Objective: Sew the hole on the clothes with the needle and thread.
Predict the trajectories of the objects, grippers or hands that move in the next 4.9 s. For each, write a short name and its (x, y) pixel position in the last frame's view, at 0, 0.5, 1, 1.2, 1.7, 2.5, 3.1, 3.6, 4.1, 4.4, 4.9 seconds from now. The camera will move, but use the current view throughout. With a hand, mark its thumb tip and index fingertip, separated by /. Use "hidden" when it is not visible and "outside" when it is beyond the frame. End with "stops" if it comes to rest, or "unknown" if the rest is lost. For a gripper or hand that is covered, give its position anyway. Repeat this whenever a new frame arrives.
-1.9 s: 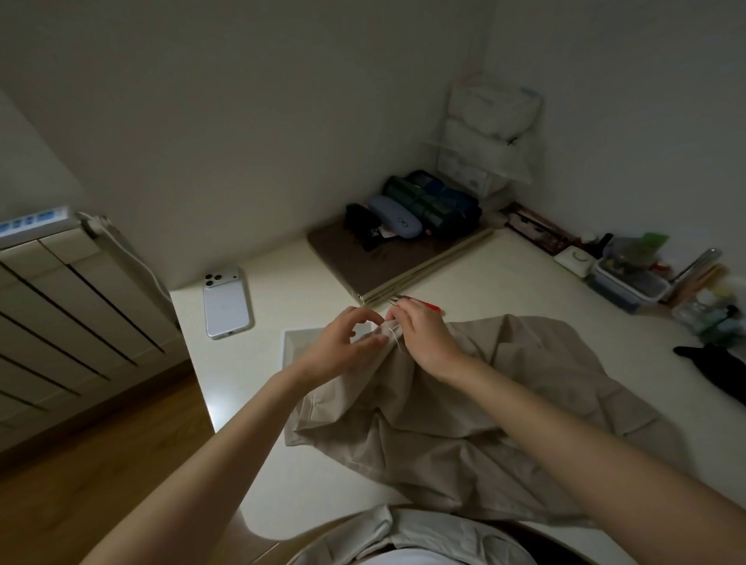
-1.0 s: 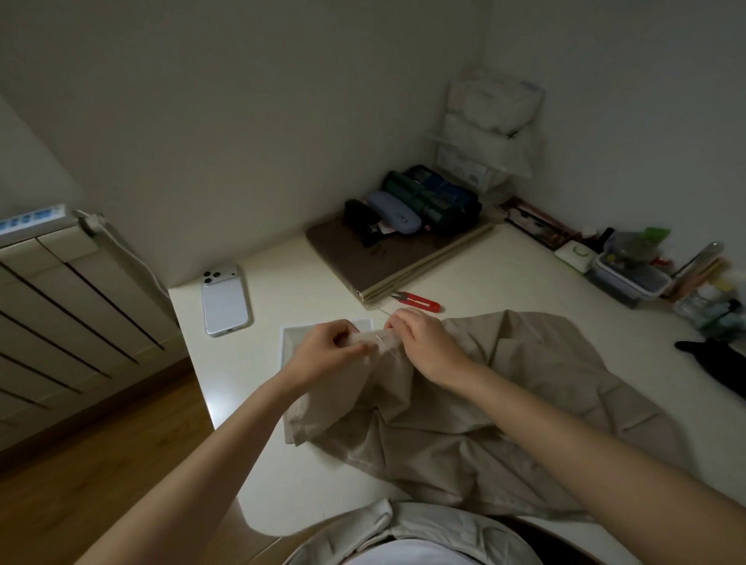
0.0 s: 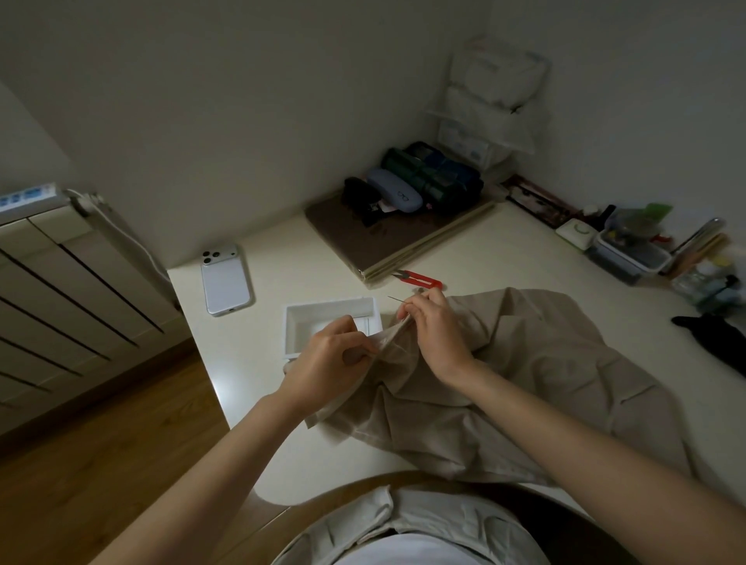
sewing needle with white thread: (396, 299) (391, 293) (394, 291) (393, 291) (393, 284) hidden hidden (413, 242) (400, 257) (393, 266) (391, 281)
left hand: (370, 355)/(378, 351) (380, 340)/(381, 346) (343, 298)/(355, 310) (339, 296)/(345, 322) (344, 309)/(341, 308) (391, 341)/(390, 350) (377, 300)/(379, 292) (429, 281)/(442, 276) (377, 263)/(383, 290) (404, 281)/(399, 302) (395, 327)/(390, 345)
right hand: (411, 302)/(399, 317) (407, 299)/(392, 312) (411, 298)/(397, 309) (410, 299)/(394, 310) (408, 293)/(393, 302) (428, 292)/(415, 301) (424, 285)/(412, 301) (420, 252)/(403, 267) (468, 274)/(450, 282) (400, 278)/(382, 290) (455, 316)/(447, 334)

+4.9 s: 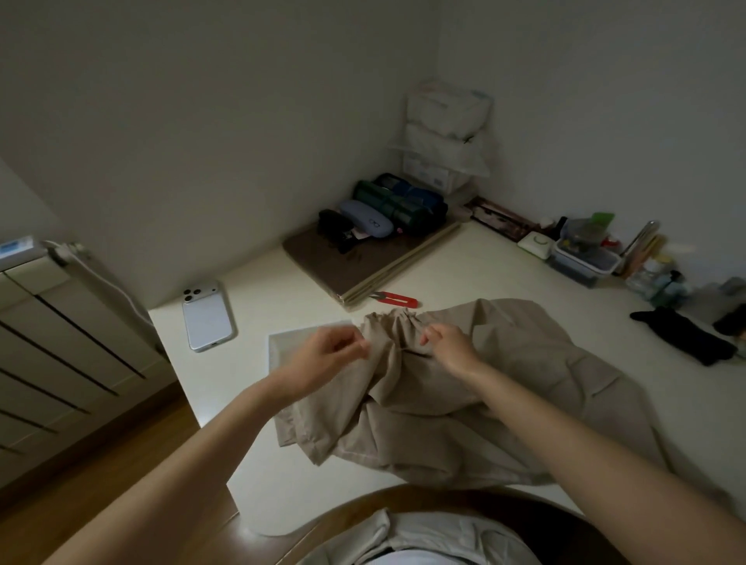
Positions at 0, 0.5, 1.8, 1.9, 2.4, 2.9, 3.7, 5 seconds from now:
beige garment: (455, 394) (457, 395) (452, 389) (454, 389) (456, 391) (458, 391) (461, 394) (461, 411)
sewing needle with white thread: (364, 300) (364, 314) (350, 306) (351, 307) (350, 311) (357, 318) hidden (313, 348)
left hand: (369, 342)/(366, 359) (327, 347)/(319, 341) (349, 323)/(340, 341) (346, 320)/(339, 333) (341, 322)/(343, 330) (334, 319)/(338, 321) (352, 328)/(354, 330) (316, 359)/(320, 365)
right hand: (429, 329)/(422, 346) (376, 319)/(367, 332) (357, 303)/(354, 319) (357, 304)/(353, 318) (364, 310)/(353, 308) (375, 321)/(361, 319) (355, 324)/(354, 325) (339, 373)/(333, 367)

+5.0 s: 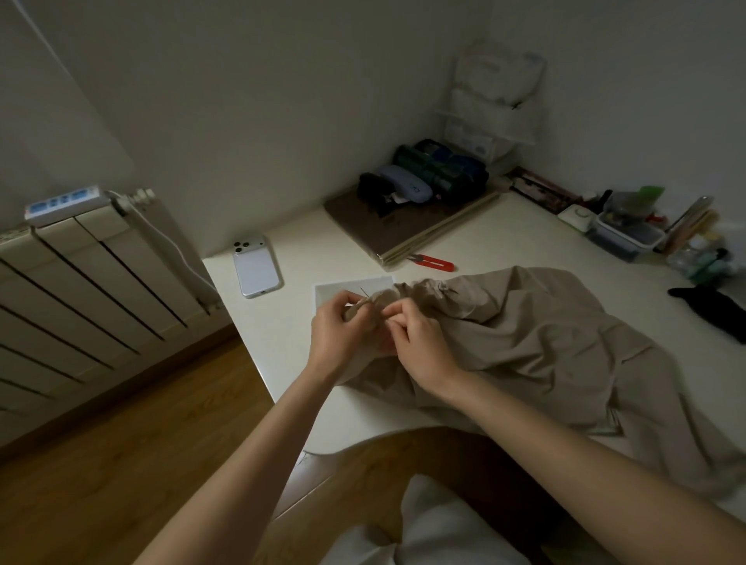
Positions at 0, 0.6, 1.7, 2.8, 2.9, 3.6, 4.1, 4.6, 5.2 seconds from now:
beige garment: (501, 355) (515, 356) (480, 344) (484, 337) (484, 336) (494, 331) (494, 337) (497, 334) (500, 336)
sewing needle with white thread: (365, 292) (382, 279) (379, 215) (408, 223) (418, 229) (381, 215) (424, 204) (405, 217) (378, 236)
left hand: (369, 302)/(372, 308) (389, 301)/(400, 308) (397, 260)/(402, 260) (383, 223)/(389, 241) (386, 216)/(393, 230) (383, 229)/(387, 242) (404, 251)/(399, 266) (409, 250)/(414, 260) (378, 247)/(386, 252)
right hand: (389, 316)/(382, 311) (392, 302)/(393, 313) (380, 223)/(369, 230) (412, 225)/(406, 239) (422, 232)/(415, 245) (387, 215)/(380, 229) (433, 212)/(422, 220) (415, 239)/(407, 246) (382, 240)/(377, 253)

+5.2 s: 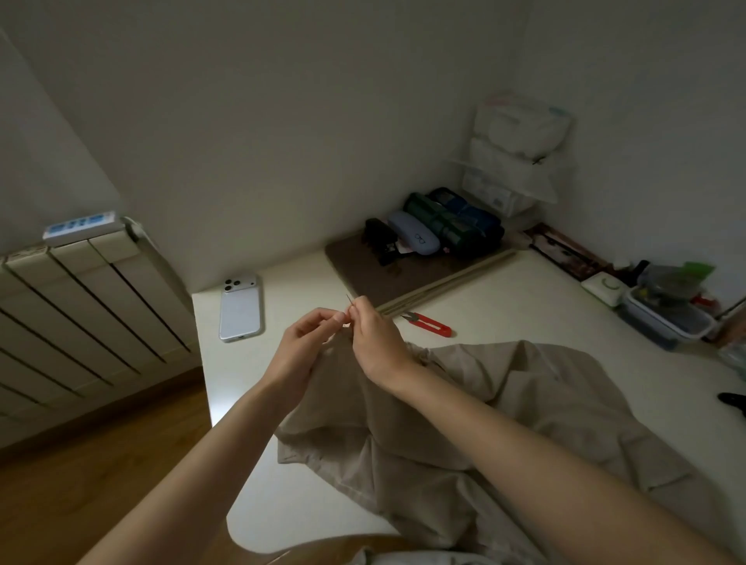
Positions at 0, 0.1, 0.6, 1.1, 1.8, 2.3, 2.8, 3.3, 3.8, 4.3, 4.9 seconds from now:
sewing needle with white thread: (350, 299) (348, 301) (355, 309) (349, 325) (346, 329) (340, 333) (344, 331) (342, 345) (340, 359) (332, 364) (335, 348)
left hand: (344, 314)/(352, 321) (339, 315)/(348, 323) (352, 343)/(353, 357) (337, 361)/(338, 369) (326, 355)/(329, 381) (335, 359)/(334, 392) (335, 365)/(334, 377) (326, 368)/(329, 377) (317, 358)/(322, 367) (325, 356)/(331, 369) (323, 349)/(333, 361)
right hand: (352, 305)/(347, 318) (353, 310)/(347, 320) (362, 316)/(357, 327) (359, 330)/(351, 336) (354, 334)/(347, 337) (351, 337)/(342, 341) (363, 339)/(343, 337) (355, 341)/(349, 343) (350, 353)/(345, 360) (339, 360)/(331, 366) (335, 348)/(331, 353)

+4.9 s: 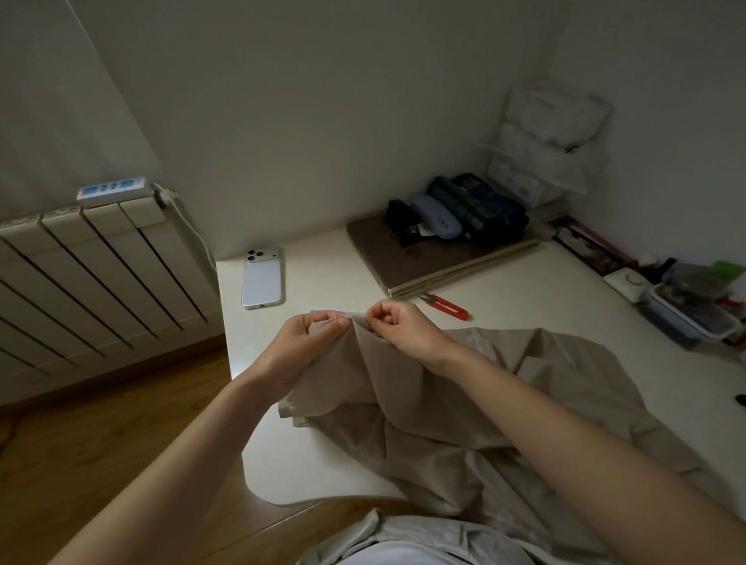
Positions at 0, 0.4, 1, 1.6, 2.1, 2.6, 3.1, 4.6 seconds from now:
sewing needle with white thread: (359, 317) (355, 313) (345, 281) (362, 293) (375, 302) (382, 286) hidden hidden
left hand: (348, 315)/(357, 328) (351, 313)/(364, 325) (348, 300)/(355, 311) (336, 305)/(345, 313) (348, 306)/(352, 315) (333, 297)/(338, 309) (323, 288)/(330, 300) (364, 294)/(371, 306)
right hand: (359, 316)/(354, 321) (359, 310)/(352, 303) (341, 291)/(339, 299) (393, 316)/(398, 325) (366, 312)/(374, 326) (366, 296)/(369, 318) (450, 331)/(451, 348) (387, 282)/(372, 293)

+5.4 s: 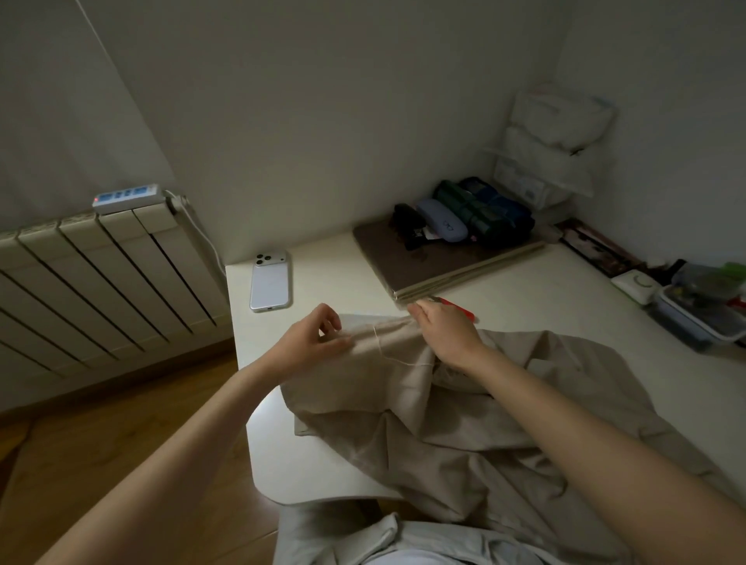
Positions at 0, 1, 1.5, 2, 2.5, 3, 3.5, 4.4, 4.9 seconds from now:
left hand: (351, 335)/(340, 330) (388, 389)/(379, 394) (371, 375)/(364, 376) (394, 389)/(383, 393) (335, 376)/(324, 385) (382, 365)/(374, 365) (380, 342)/(397, 357) (336, 397)/(342, 377) (369, 392)/(374, 380)
right hand: (411, 301)/(412, 323) (389, 370)/(389, 370) (384, 364)/(385, 363) (383, 363)/(382, 363) (388, 366)/(390, 365) (388, 364)/(385, 360) (384, 359)/(382, 362) (401, 362)/(404, 370) (397, 389)/(409, 403)

